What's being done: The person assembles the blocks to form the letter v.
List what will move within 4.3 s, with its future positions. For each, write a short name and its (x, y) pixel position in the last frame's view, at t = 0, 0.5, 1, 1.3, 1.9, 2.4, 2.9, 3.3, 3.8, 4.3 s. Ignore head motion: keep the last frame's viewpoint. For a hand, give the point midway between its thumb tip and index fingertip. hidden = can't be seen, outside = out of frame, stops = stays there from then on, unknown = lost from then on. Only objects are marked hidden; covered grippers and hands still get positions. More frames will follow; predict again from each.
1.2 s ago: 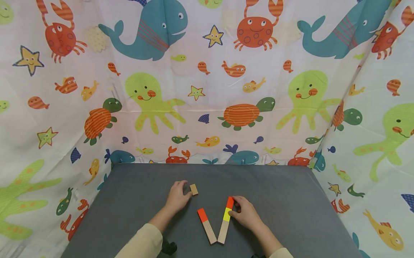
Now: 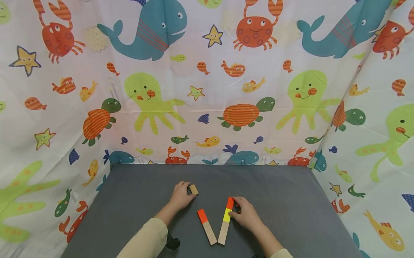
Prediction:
small plain wooden block: (194, 189) (194, 189) (193, 190) (193, 190) (191, 191) (193, 195) (196, 202) stops
left hand: (195, 188) (195, 188) (195, 188) (195, 189) (193, 191) (195, 196) (197, 201) stops

